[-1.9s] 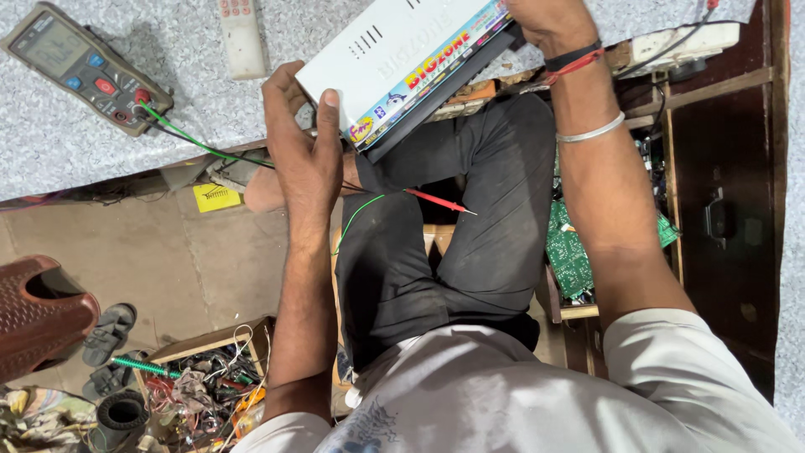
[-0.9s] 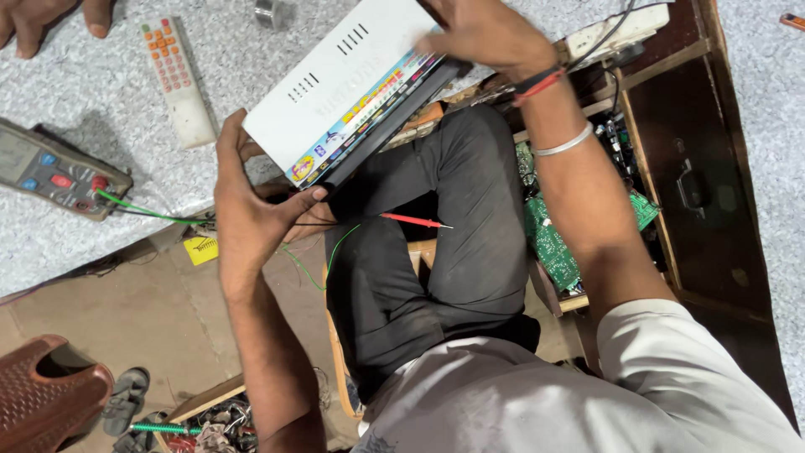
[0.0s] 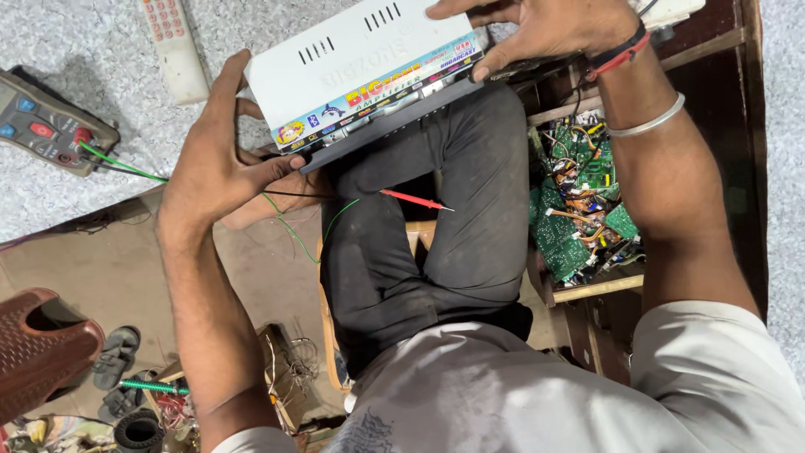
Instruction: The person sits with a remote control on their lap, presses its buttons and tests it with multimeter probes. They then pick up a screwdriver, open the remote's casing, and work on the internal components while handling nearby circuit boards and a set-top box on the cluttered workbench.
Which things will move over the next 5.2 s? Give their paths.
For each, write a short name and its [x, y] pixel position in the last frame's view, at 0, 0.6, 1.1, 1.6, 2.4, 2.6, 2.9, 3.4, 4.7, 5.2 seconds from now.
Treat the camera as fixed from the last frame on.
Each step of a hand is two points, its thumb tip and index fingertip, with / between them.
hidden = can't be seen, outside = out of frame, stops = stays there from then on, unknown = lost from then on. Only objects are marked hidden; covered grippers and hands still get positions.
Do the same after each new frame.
white amplifier box with yellow underside: [365, 73] [364, 79] [365, 79] [372, 80] [376, 88] [375, 88] [371, 87] [378, 81] [363, 73] [367, 153]
left hand: [298, 167]/[239, 52] [320, 196]/[268, 69] [290, 168]/[272, 73] [299, 191]/[282, 84] [319, 168]/[266, 79] [320, 168]/[267, 77] [327, 165]/[263, 77] [338, 168]/[296, 77] [341, 157]/[300, 71] [412, 199]/[282, 78]
right hand: [477, 75]/[437, 11] [477, 81]/[440, 14] [486, 80]/[451, 23] [497, 76]/[456, 26] [488, 74]/[467, 58] [489, 71]/[465, 61] [476, 86]/[460, 63] [464, 127]/[461, 70] [445, 108]/[450, 57] [426, 197]/[447, 158]

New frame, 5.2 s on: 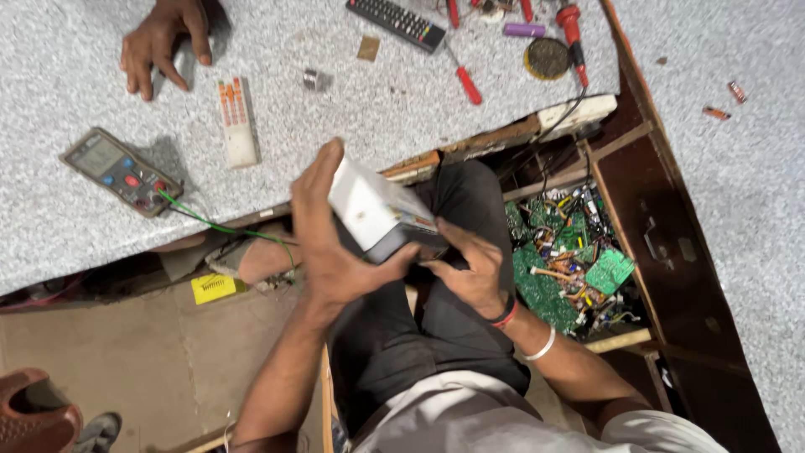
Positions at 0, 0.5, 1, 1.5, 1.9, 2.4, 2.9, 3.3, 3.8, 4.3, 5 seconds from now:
white amplifier box with yellow underside: [381, 214] [429, 254] [423, 297] [433, 312] [425, 328] [398, 336] [389, 322] [394, 312] [399, 305] [394, 308] [446, 289]
large green circuit board: [543, 292] [543, 292] [543, 292] [543, 292] [543, 292] [543, 292] [543, 292] [566, 260] [560, 268] stops
small square green circuit board: [609, 271] [609, 271] [609, 271] [609, 271] [609, 271] [609, 271] [609, 271] [617, 286] [601, 271] [600, 273] [598, 277]
left hand: [417, 242]/[331, 152] [460, 289]/[381, 211] [470, 322]/[390, 266] [442, 343]/[413, 288] [428, 353]/[404, 311] [393, 361]/[377, 319] [381, 332]/[348, 300] [381, 317]/[350, 288] [388, 300]/[361, 275] [388, 308]/[363, 283] [438, 300]/[409, 252]
right hand: [427, 258]/[443, 224] [427, 322]/[438, 300] [431, 325]/[437, 276] [449, 337]/[449, 278] [446, 323]/[454, 294] [431, 364]/[429, 305] [518, 294]/[539, 272] [532, 281]/[576, 269] [567, 278]/[606, 267] [569, 288]/[600, 262] [466, 250]/[462, 235]

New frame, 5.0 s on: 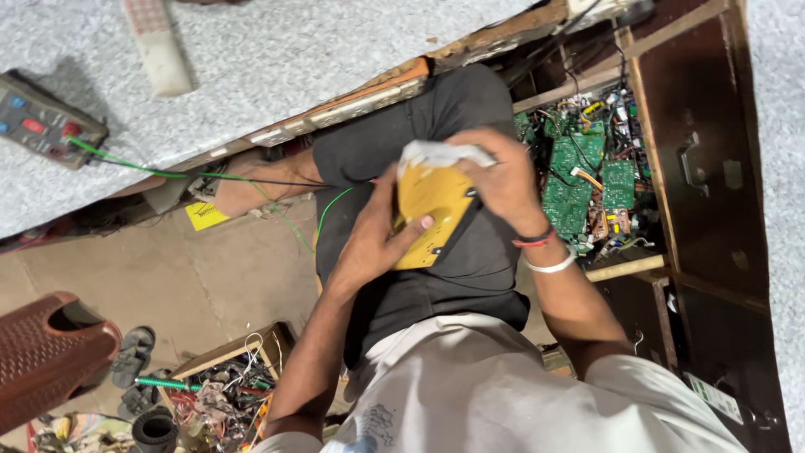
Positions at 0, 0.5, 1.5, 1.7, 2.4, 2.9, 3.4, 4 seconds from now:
white amplifier box with yellow underside: [436, 205] [457, 183] [415, 200] [423, 209] [420, 254] [413, 255] [395, 235] [409, 231]
left hand: [426, 218]/[394, 164] [400, 199]/[391, 180] [391, 242]/[360, 179] [422, 245]/[397, 197] [427, 281]/[397, 228] [395, 251]/[391, 233] [374, 230]/[374, 220] [392, 227]/[385, 218]
right hand: [462, 159]/[458, 141] [547, 156]/[531, 151] [451, 191]/[439, 166] [475, 211]/[458, 167] [426, 273]/[423, 225] [416, 273]/[412, 228] [541, 37]/[535, 37] [507, 38]/[502, 49]

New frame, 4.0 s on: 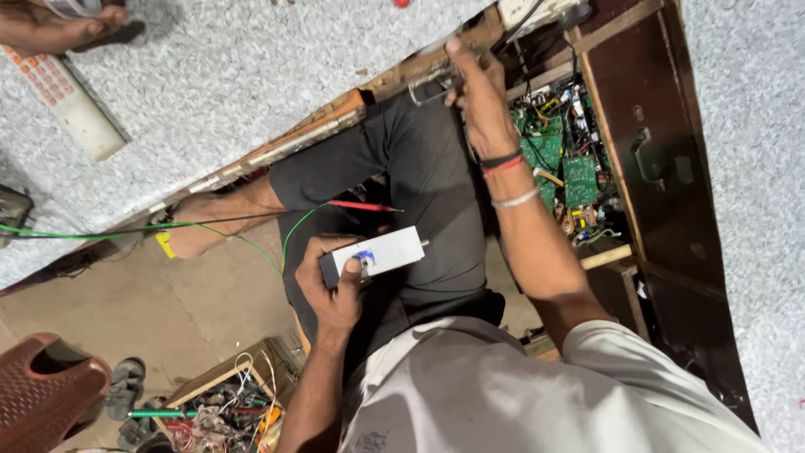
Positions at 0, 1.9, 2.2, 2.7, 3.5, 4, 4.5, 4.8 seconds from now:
white amplifier box with yellow underside: [374, 257] [378, 250] [389, 237] [368, 245] [361, 246] [355, 245] stops
small wooden tool drawer: [430, 69] [457, 114] stops
metal tweezers: hidden outside [453, 162] [371, 235] [355, 240] hidden hidden hidden
left hand: [354, 258]/[350, 245] [360, 249]/[355, 237] [363, 237]/[350, 224] [359, 240]/[356, 229] [349, 242]/[345, 232] [346, 243]/[340, 230] stops
right hand: [455, 47]/[453, 54] outside [432, 171]/[421, 161] [389, 249]/[365, 245] [384, 251]/[355, 247] [369, 253]/[352, 245] [368, 244]/[352, 242] [368, 251]/[351, 243]

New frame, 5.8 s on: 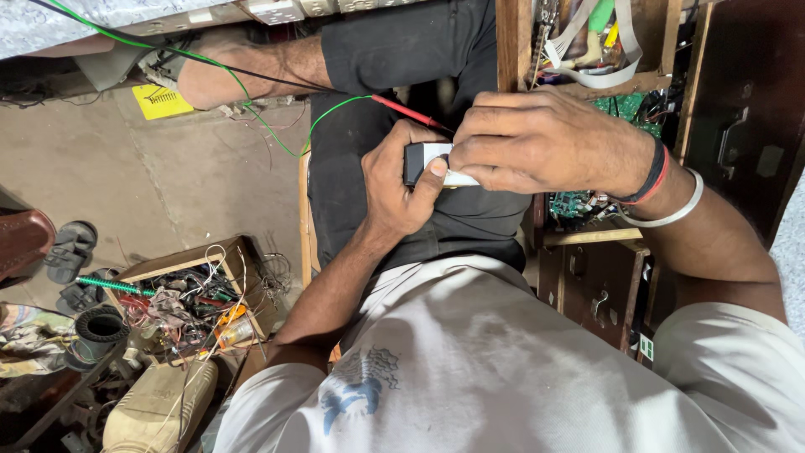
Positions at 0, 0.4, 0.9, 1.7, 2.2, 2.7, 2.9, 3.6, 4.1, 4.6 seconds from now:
white amplifier box with yellow underside: [450, 165] [450, 165] [450, 165] [472, 178] [491, 179] [479, 162] [482, 163] [481, 165] [481, 166] [481, 175]
red-handled screwdriver: hidden hidden hidden hidden hidden hidden [536, 75] [516, 91] [505, 104] [513, 128]
left hand: [443, 158]/[435, 143] [443, 157]/[435, 144] [445, 156]/[435, 144] [466, 170]/[454, 151] [465, 171]/[481, 164] [456, 150]/[470, 141] [457, 149]/[469, 138] [455, 153]/[467, 147] stops
right hand: [473, 181]/[460, 162] [477, 180]/[464, 162] [469, 177]/[467, 161] [486, 188]/[491, 171] unknown

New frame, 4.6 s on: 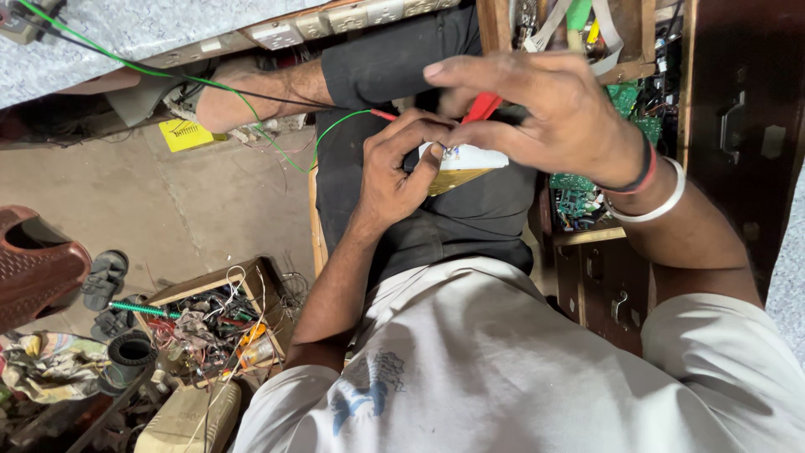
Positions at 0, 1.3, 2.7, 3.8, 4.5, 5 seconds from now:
white amplifier box with yellow underside: [460, 164] [459, 168] [468, 161] [461, 161] [465, 152] [471, 141]
red-handled screwdriver: [478, 111] [486, 132] [512, 144] [476, 137] [508, 119] [562, 80]
left hand: [435, 148]/[445, 136] [441, 154]/[442, 139] [465, 163]/[456, 134] [450, 146]/[454, 126] [442, 140]/[457, 129] [448, 121]/[452, 97]
right hand: [464, 140]/[447, 72] [469, 158]/[451, 79] [495, 153]/[489, 135] [479, 160]/[474, 129] [493, 133]/[499, 72] [552, 85]/[574, 24]

